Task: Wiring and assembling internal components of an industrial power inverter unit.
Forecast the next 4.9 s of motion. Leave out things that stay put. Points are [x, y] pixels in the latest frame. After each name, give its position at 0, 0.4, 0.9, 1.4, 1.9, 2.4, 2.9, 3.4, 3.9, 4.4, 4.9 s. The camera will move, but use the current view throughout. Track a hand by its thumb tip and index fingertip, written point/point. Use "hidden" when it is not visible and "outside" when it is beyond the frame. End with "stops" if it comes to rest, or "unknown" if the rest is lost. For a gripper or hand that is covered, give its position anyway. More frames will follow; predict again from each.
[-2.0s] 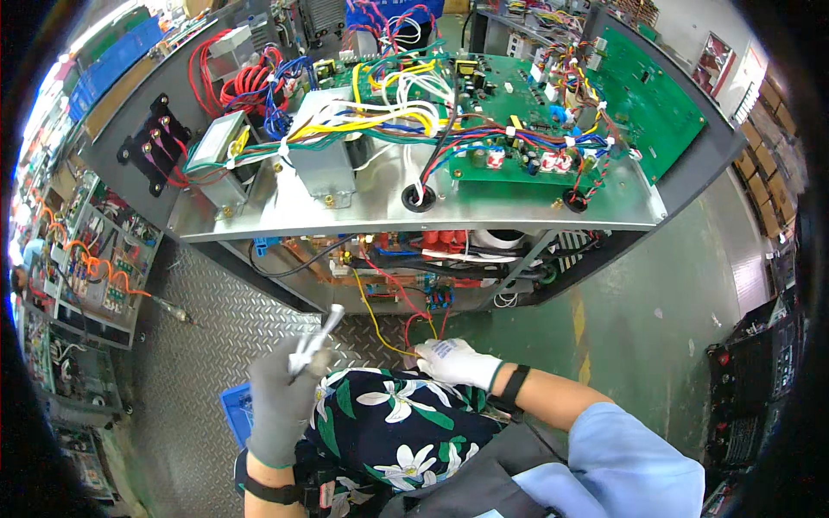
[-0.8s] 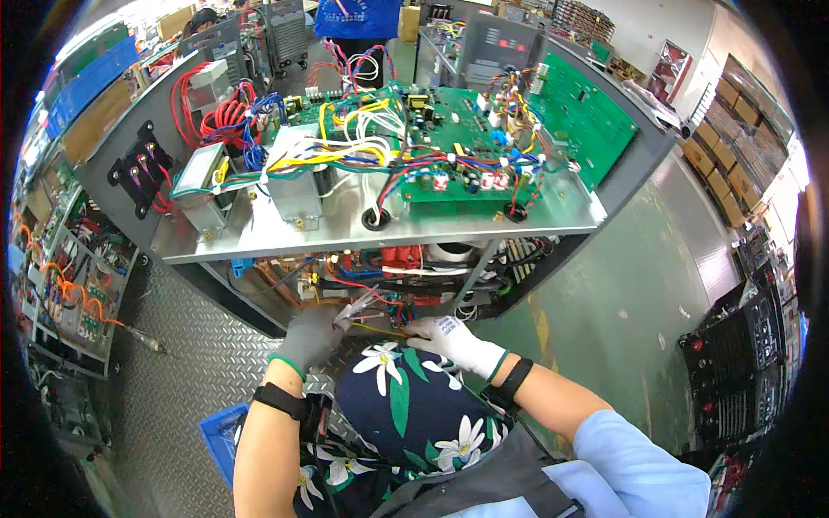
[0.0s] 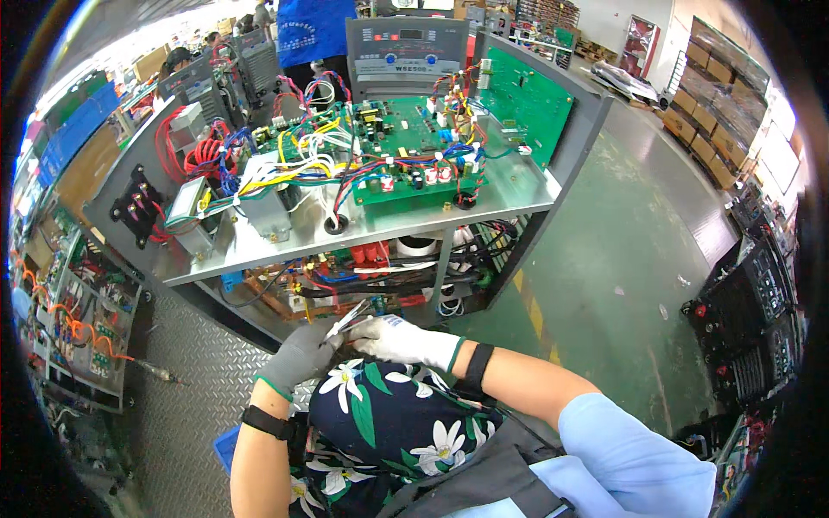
bunch of white zip ties: [345, 322] [322, 325] [321, 325] [320, 325] [324, 319] [360, 305] [352, 302] [348, 311] [299, 320] [342, 325] [359, 326]
yellow and red wire bundle: [347, 335] [354, 343] [354, 343] [354, 343] [348, 336] [372, 312] [368, 307] [367, 315] [344, 314] [358, 316] [372, 315]
left hand: [342, 342]/[336, 335] [322, 345]/[312, 342] [318, 348]/[308, 344] [321, 345]/[313, 345] [333, 343]/[326, 354] [348, 320]/[340, 320] [334, 325]/[333, 316] [328, 324]/[329, 311] [313, 335]/[306, 337] [359, 331]/[361, 325] [383, 322]/[382, 318]
right hand: [358, 348]/[350, 343] [461, 283]/[454, 285] [491, 240]/[487, 241] [476, 247]/[470, 244] [366, 355]/[346, 320] [396, 307]/[391, 294] [390, 297]/[387, 293] [382, 312]/[393, 313] [373, 314]/[373, 304] [380, 309]/[387, 296] [392, 311]/[384, 300]

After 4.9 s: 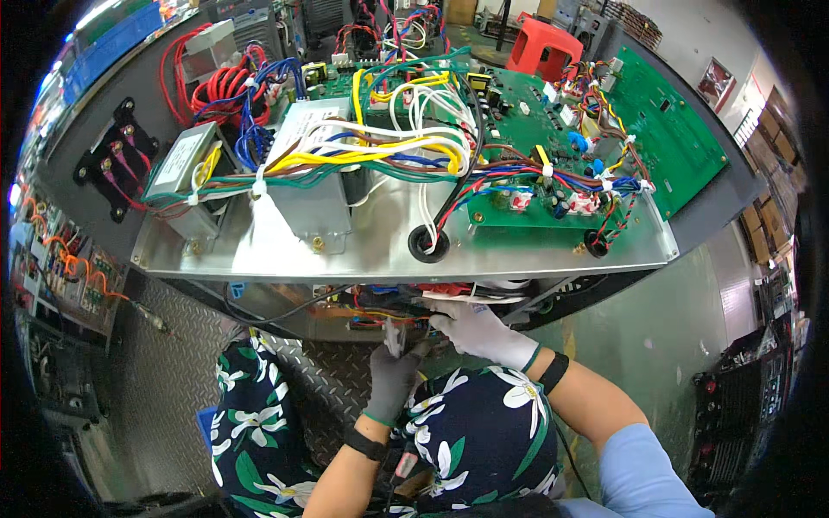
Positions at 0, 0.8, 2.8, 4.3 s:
bunch of white zip ties: [394, 337] [398, 328] [358, 436] [346, 336]
single white zip tie: hidden [411, 312] hidden [421, 339]
left hand: [425, 339]/[423, 332] [425, 339]/[423, 330] [391, 439]/[393, 443] [361, 353]/[352, 364]
right hand: [436, 324]/[427, 307] [431, 321]/[426, 313] [394, 431]/[370, 408] [462, 351]/[463, 330]

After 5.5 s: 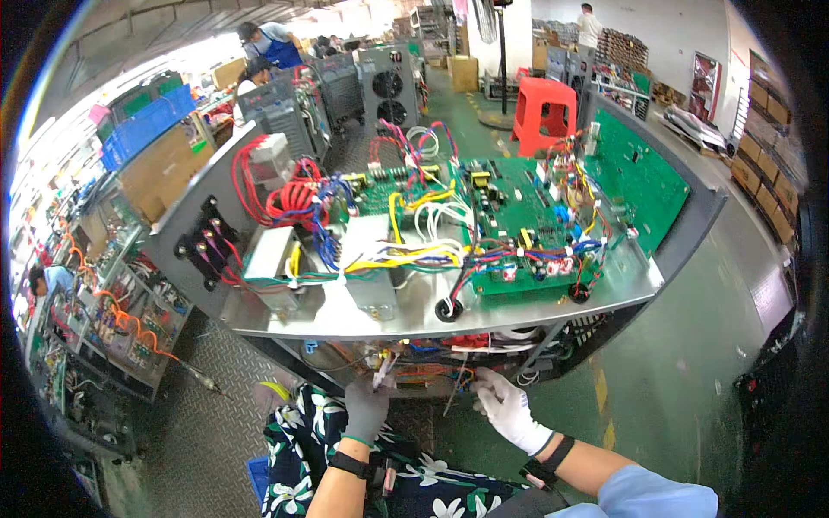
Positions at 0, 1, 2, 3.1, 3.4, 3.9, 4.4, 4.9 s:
bunch of white zip ties: [383, 370] [385, 378] [354, 391] [368, 366] [365, 370] [376, 376] [399, 366] [406, 379]
yellow and red wire bundle: [429, 372] [425, 371] [415, 376] [401, 372] [396, 370] [401, 372] [412, 368] [416, 373]
left hand: [390, 382]/[382, 390] [363, 386]/[364, 377] [364, 396]/[359, 393] [375, 365]/[369, 375] [371, 368]/[366, 377] [379, 385]/[370, 390] [412, 376]/[410, 377] [410, 380]/[406, 378]
right hand: [484, 392]/[479, 377] [471, 383]/[471, 378] [472, 385]/[470, 370] [411, 374]/[425, 370] [410, 369]/[421, 364] [414, 367]/[423, 361] [419, 369]/[424, 367] [422, 367]/[421, 372]

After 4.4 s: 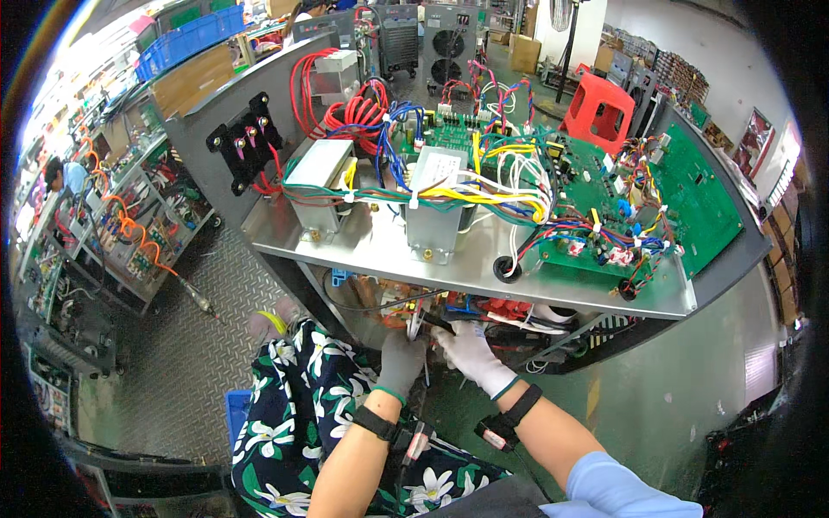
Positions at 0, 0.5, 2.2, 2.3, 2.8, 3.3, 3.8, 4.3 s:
bunch of white zip ties: [414, 322] [421, 338] [430, 324] [425, 321] [414, 321] [422, 432] [442, 469] [448, 466]
yellow and red wire bundle: [429, 328] [433, 334] [446, 331] [442, 329] [436, 329] [452, 330] stops
single white zip tie: hidden [435, 324] [450, 328] [451, 328] [440, 326] [441, 343] stops
left hand: [427, 336]/[423, 337] [424, 341]/[421, 337] [438, 325]/[424, 329] [440, 320]/[432, 323] [431, 337]/[430, 334] [404, 443]/[402, 429] [453, 486]/[447, 490] [453, 486]/[458, 481]
right hand: [436, 330]/[440, 329] [439, 329]/[435, 334] [448, 331]/[434, 316] [447, 327]/[433, 313] [437, 336]/[435, 334] [437, 445]/[420, 410] [454, 482]/[442, 474] [471, 475]/[458, 468]

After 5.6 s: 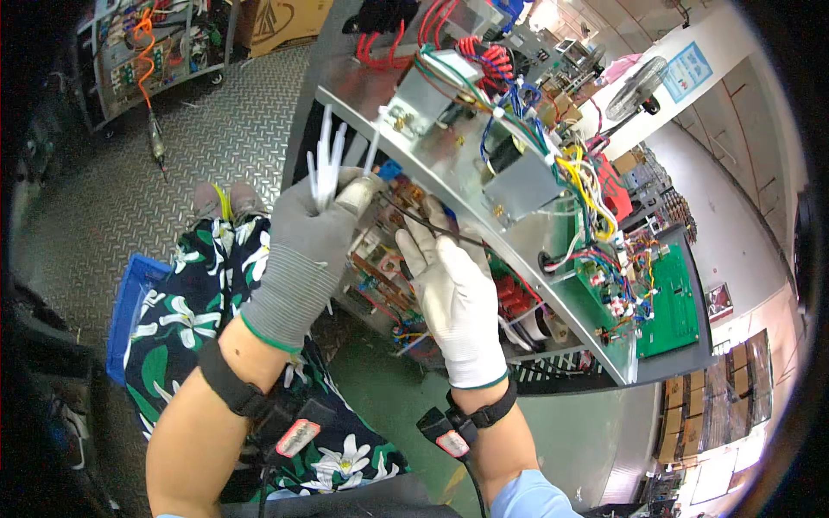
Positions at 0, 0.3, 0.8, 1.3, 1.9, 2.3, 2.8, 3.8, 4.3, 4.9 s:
bunch of white zip ties: [325, 162] [386, 144] [381, 146] [387, 164] [393, 184] [365, 186] [363, 194] [373, 203] [374, 216] [356, 217]
single white zip tie: [372, 152] hidden hidden hidden [448, 291] [421, 244] [410, 236] [396, 211] [392, 228] [374, 232]
black sleeved cable: [427, 225] [411, 189] [402, 190] [417, 204] [451, 240] [412, 216] [400, 211] [411, 195] [401, 184] [394, 222]
left hand: [364, 187]/[372, 182] [389, 163]/[390, 158] [393, 174]/[390, 171] [412, 177]/[416, 186] [424, 199]/[432, 215] [398, 201]/[405, 219] [392, 211]/[397, 216] [371, 232]/[367, 222] [358, 251]/[355, 249] [359, 252]/[356, 261]
right hand: [453, 244]/[451, 203] [437, 242]/[443, 192] [496, 247]/[481, 211] [480, 245]/[471, 231] [462, 310]/[486, 265] [427, 279]/[442, 226] [411, 262]/[430, 208] [415, 214]/[429, 210] [407, 251]/[417, 201] [397, 253]/[435, 190]

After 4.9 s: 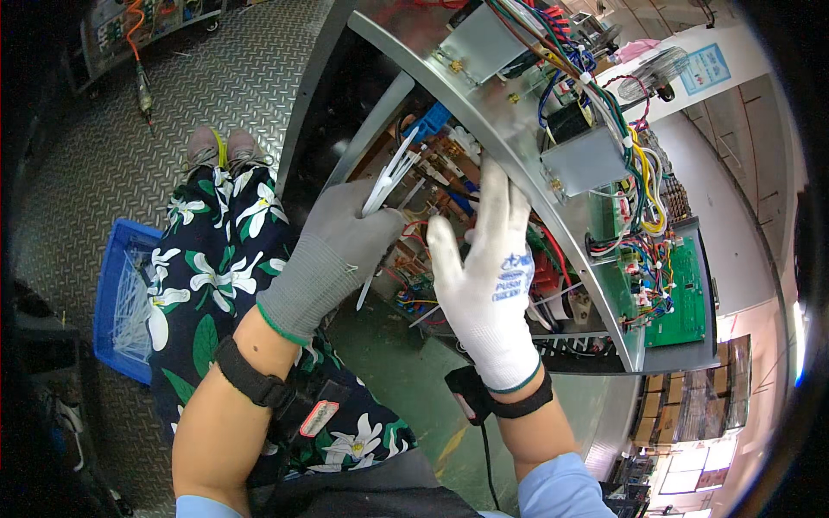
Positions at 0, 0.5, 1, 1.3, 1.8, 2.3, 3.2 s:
bunch of white zip ties: [391, 175] [397, 130] [449, 120] [425, 133] [435, 156] [424, 167] [431, 154]
single white zip tie: [412, 194] hidden hidden hidden hidden [467, 188] [468, 180]
black sleeved cable: [451, 188] [430, 156] [472, 171] [466, 174] [458, 192] [458, 191] hidden
left hand: [396, 217]/[387, 226] [446, 167]/[455, 155] [467, 157]/[469, 160] [438, 167]/[439, 165] [437, 194]/[425, 194] [448, 205]/[449, 203] [477, 189]/[458, 185]
right hand: [441, 221]/[492, 154] [452, 243]/[450, 174] [469, 260]/[482, 198] [465, 226]/[491, 165] [466, 195]/[469, 205] [470, 197]/[469, 178] [455, 205]/[457, 185]

